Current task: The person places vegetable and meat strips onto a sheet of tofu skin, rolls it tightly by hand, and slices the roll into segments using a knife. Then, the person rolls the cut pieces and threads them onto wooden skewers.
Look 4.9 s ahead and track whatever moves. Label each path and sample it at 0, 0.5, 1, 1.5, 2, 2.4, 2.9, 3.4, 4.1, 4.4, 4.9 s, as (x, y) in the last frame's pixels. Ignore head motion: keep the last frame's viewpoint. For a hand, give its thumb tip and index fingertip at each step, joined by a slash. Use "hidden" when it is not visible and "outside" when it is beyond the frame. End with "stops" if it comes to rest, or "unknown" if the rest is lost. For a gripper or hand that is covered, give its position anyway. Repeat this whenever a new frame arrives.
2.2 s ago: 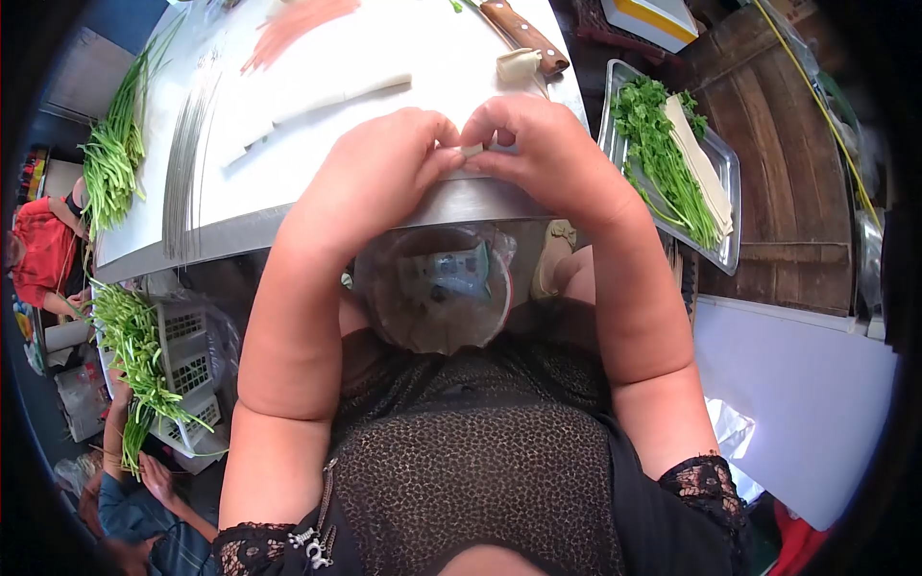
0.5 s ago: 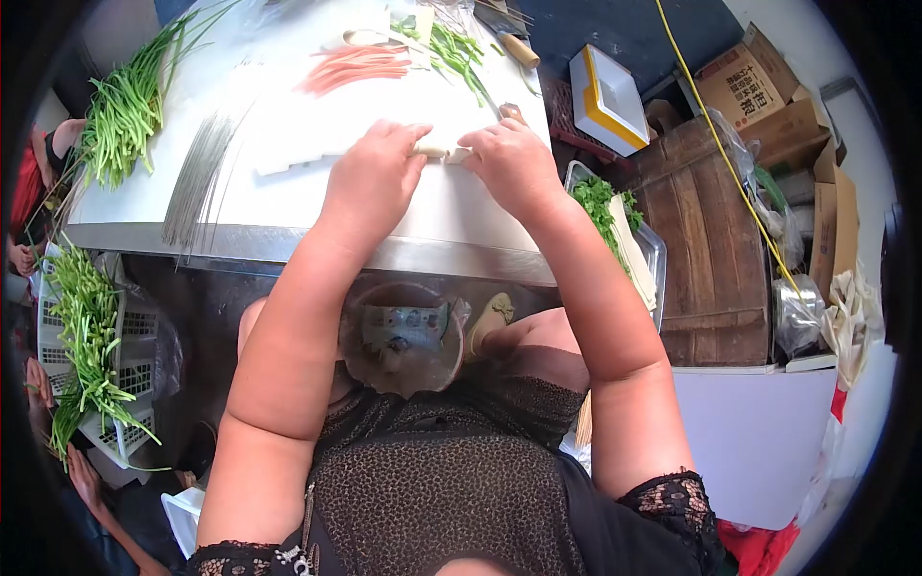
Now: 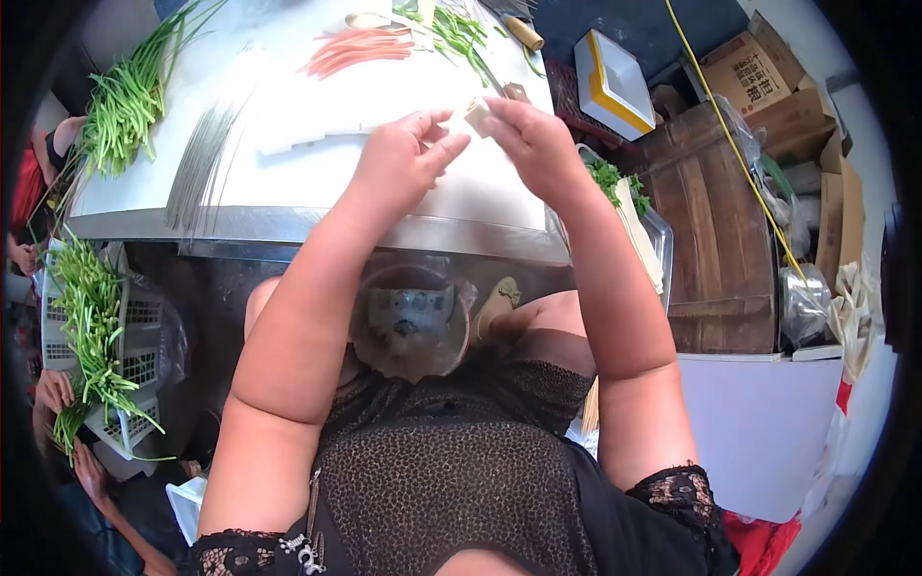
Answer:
wooden skewer: hidden (548, 174) (535, 242) (535, 237) (534, 221) (539, 179) hidden hidden (560, 188) stops
tofu skin roll: hidden (525, 144) (511, 227) (510, 224) (503, 197) (508, 147) hidden hidden (511, 123) stops
tofu skin roll: (477, 115) (487, 153) (474, 158) (474, 156) (476, 154) (496, 135) hidden hidden (497, 114) stops
tofu skin roll: hidden hidden hidden hidden hidden hidden (443, 123) (464, 114) (458, 167) (462, 177) (470, 195)
left hand: (460, 139)/(452, 120) (492, 168)/(484, 161) (478, 160)/(468, 148) (478, 158)/(466, 147) (476, 157)/(471, 145) (453, 116)/(451, 101) (382, 92)/(383, 67) (402, 120)/(404, 112) (458, 183)/(454, 173) (458, 206)/(452, 194) (460, 211)/(459, 199)
right hand: (484, 125)/(478, 101) (553, 197)/(561, 176) (555, 295)/(555, 272) (555, 292)/(555, 272) (549, 264)/(546, 249) (547, 208)/(543, 199) (444, 122)/(441, 103) (480, 110)/(482, 116) (468, 177)/(465, 160) (472, 196)/(467, 168) (479, 210)/(477, 168)

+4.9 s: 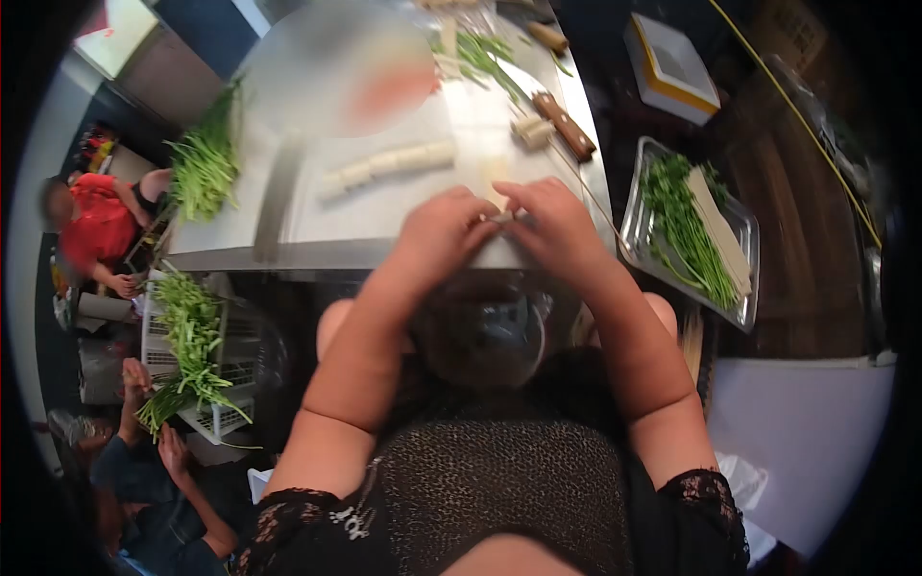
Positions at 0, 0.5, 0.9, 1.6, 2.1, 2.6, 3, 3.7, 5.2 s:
wooden skewer: (579, 179) (579, 179) (579, 179) (579, 179) (573, 172) (567, 165) (563, 161) (556, 246) hidden
tofu skin roll: (537, 135) (537, 135) (537, 135) (537, 135) (537, 135) (537, 135) (540, 133) (539, 231) (545, 147)
tofu skin roll: (524, 127) (524, 127) (524, 127) (524, 127) (524, 127) (524, 127) (529, 126) (526, 220) (533, 137)
tofu skin roll: (500, 212) (505, 221) (498, 213) (509, 186) (490, 168) (476, 148) (492, 164) (492, 171) (525, 127)
left hand: (494, 228)/(492, 217) (497, 225)/(490, 218) (494, 225)/(489, 209) (493, 192)/(489, 180) (482, 177)/(480, 157) (474, 162)/(476, 154) (491, 179)/(483, 171) (486, 174)/(484, 160) (374, 138)/(364, 108)
right hand: (510, 225)/(499, 186) (513, 228)/(516, 221) (510, 218)/(509, 205) (509, 193)/(506, 176) (503, 176)/(495, 166) (480, 160)/(475, 141) (575, 186)/(585, 168) (589, 292)/(586, 271) (447, 158)/(442, 138)

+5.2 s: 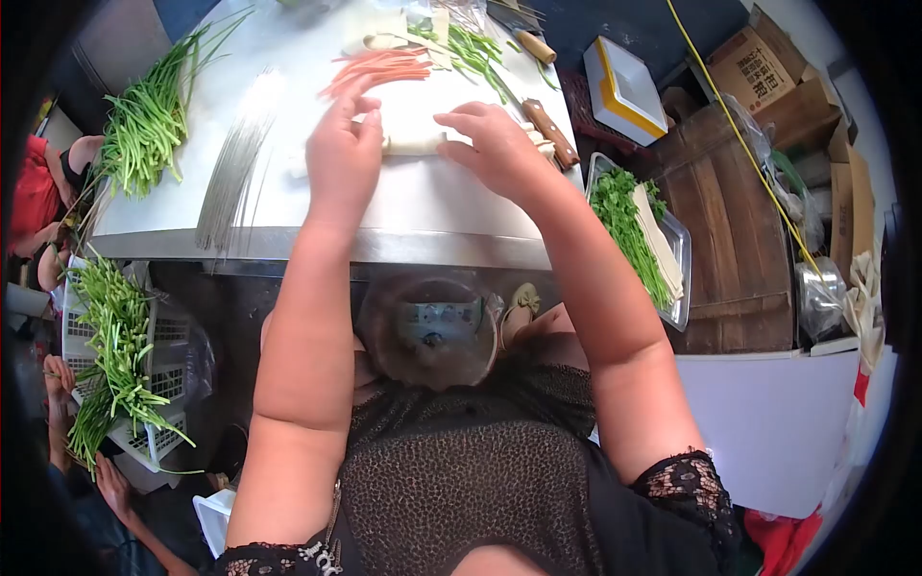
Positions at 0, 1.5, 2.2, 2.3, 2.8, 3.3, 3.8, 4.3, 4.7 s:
tofu skin roll: (438, 143) (469, 209) (472, 233) (470, 232) (489, 225) (471, 217) (467, 217) (468, 205) (483, 192)
left hand: (374, 113)/(367, 78) (462, 227)/(464, 204) (466, 244)/(463, 228) (466, 243)/(463, 226) (470, 228)/(461, 217) (455, 227)/(470, 181) (458, 223)/(449, 216) (472, 218)/(469, 202) (473, 202)/(468, 189)
right hand: (447, 149)/(441, 128) (488, 223)/(480, 191) (490, 240)/(491, 229) (489, 239)/(489, 230) (490, 228)/(492, 215) (483, 222)/(481, 212) (481, 217)/(480, 211) (484, 212)/(482, 204) (485, 207)/(483, 189)

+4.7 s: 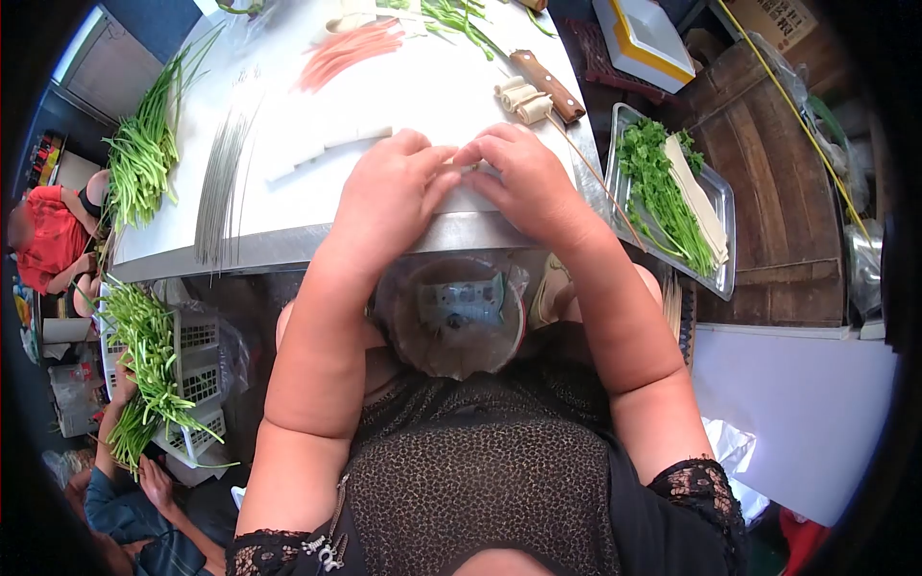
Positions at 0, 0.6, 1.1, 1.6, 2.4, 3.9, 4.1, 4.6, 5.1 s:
wooden skewer: (579, 153) (579, 153) (579, 153) (579, 153) (564, 133) (522, 196) (537, 198) (499, 377) (495, 425)
tofu skin roll: (534, 109) (534, 109) (534, 109) (534, 109) (535, 109) (495, 176) (503, 173) (464, 296) (465, 328)
tofu skin roll: (520, 96) (520, 96) (520, 96) (520, 96) (520, 98) (477, 162) (484, 156) (451, 264) (458, 290)
tofu skin roll: (510, 86) (510, 86) (510, 86) (510, 86) (508, 89) (464, 150) (471, 142) (443, 239) (444, 266)
tofu skin roll: (464, 164) (452, 139) (455, 142) (434, 126) (442, 125) (452, 138) (462, 132) (438, 224) (438, 258)
left hand: (451, 177)/(446, 163) (442, 155)/(438, 139) (441, 150)/(440, 140) (407, 125)/(402, 95) (446, 137)/(439, 128) (446, 146)/(447, 132) (436, 145)/(436, 129) (420, 219)/(455, 204) (451, 281)/(459, 243)
right hand: (469, 181)/(464, 160) (467, 152)/(462, 138) (479, 151)/(479, 137) (451, 131)/(442, 121) (561, 144)/(567, 123) (539, 216)/(530, 202) (543, 222)/(537, 207) (661, 307)/(664, 292) (653, 352)/(659, 353)

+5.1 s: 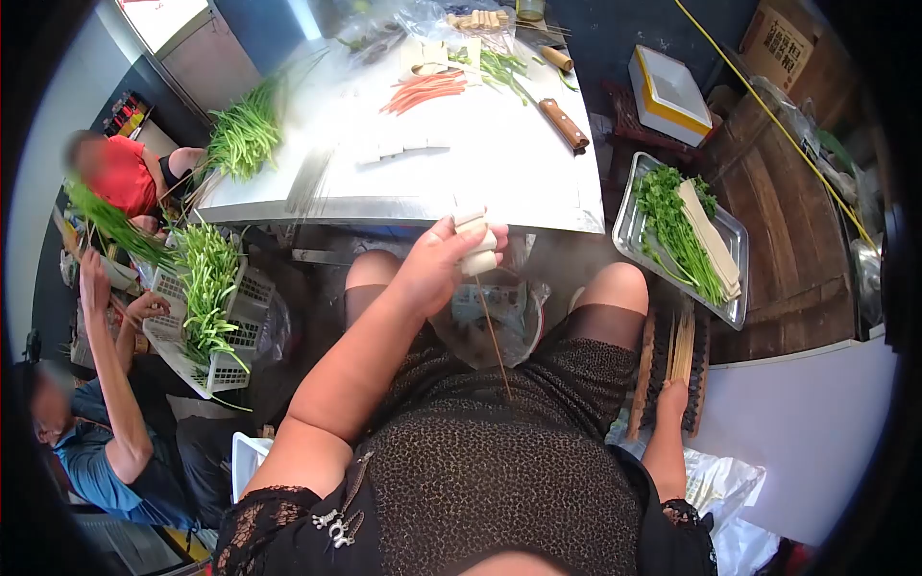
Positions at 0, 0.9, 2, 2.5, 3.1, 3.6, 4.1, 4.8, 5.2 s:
wooden skewer: (488, 320) (454, 316) (440, 282) (415, 291) (421, 301) (444, 307) (459, 304) hidden hidden
wooden skewer: hidden (530, 288) (450, 292) (444, 293) (457, 303) (472, 306) (466, 303) hidden hidden
tofu skin roll: (480, 264) (424, 244) (417, 246) (411, 251) (441, 270) (461, 280) (458, 273) hidden hidden
tofu skin roll: (480, 243) (413, 228) (405, 233) (398, 232) (431, 248) (453, 257) (451, 251) hidden hidden
tofu skin roll: (473, 228) (405, 216) (392, 221) (387, 212) (427, 229) (441, 236) (439, 234) hidden hidden
tofu skin roll: (468, 215) (396, 207) (376, 213) (356, 210) (399, 223) (415, 224) (416, 224) hidden hidden
left hand: (474, 225)/(485, 212) (414, 218)/(422, 197) (407, 225)/(400, 195) (360, 203)/(377, 173) (395, 215)/(416, 193) (427, 222)/(444, 197) (423, 221)/(437, 200) (154, 348)/(154, 311) (306, 559)/(302, 551)
right hand: (665, 384)/(671, 386) (567, 339)/(559, 316) (493, 318)/(482, 295) (485, 318)/(473, 290) (475, 306)/(464, 278) (486, 310)/(480, 288) (474, 325)/(478, 319) (489, 324)/(477, 303) (500, 322)/(492, 307)

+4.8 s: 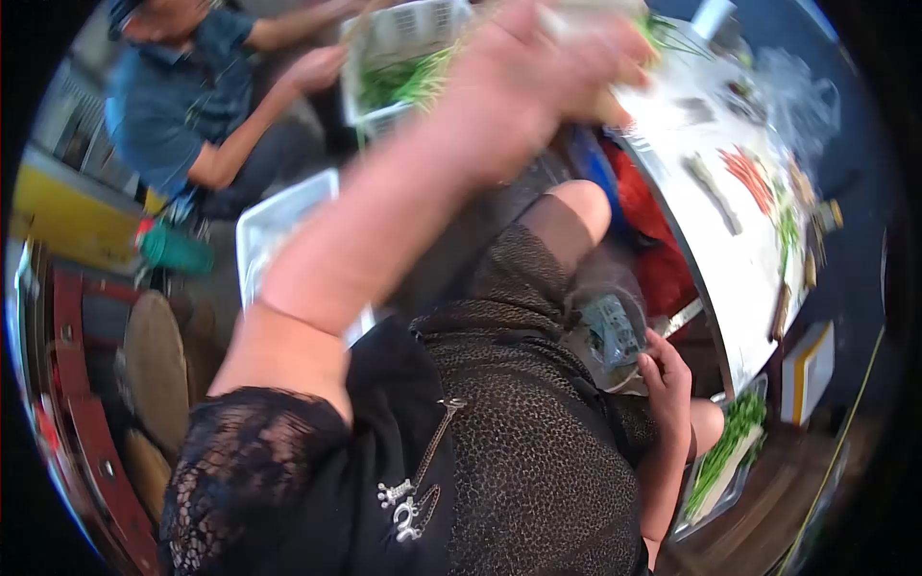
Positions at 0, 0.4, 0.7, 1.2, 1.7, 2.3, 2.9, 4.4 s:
tofu skin roll: hidden hidden hidden hidden hidden (741, 225) (763, 260) (733, 289)
left hand: (618, 61)/(624, 42) (264, 330)/(267, 318) (303, 292)/(303, 286) (302, 236)/(302, 231) (288, 256)/(295, 242) (576, 276)/(583, 274) (767, 221)/(766, 220) (722, 289)/(731, 283)
right hand: (642, 358)/(648, 336) (626, 359)/(630, 344) (633, 373)/(638, 361) (638, 392)/(646, 378) (628, 392)/(635, 381) (749, 224)/(752, 214) (765, 264)/(769, 264) (734, 306)/(755, 281)

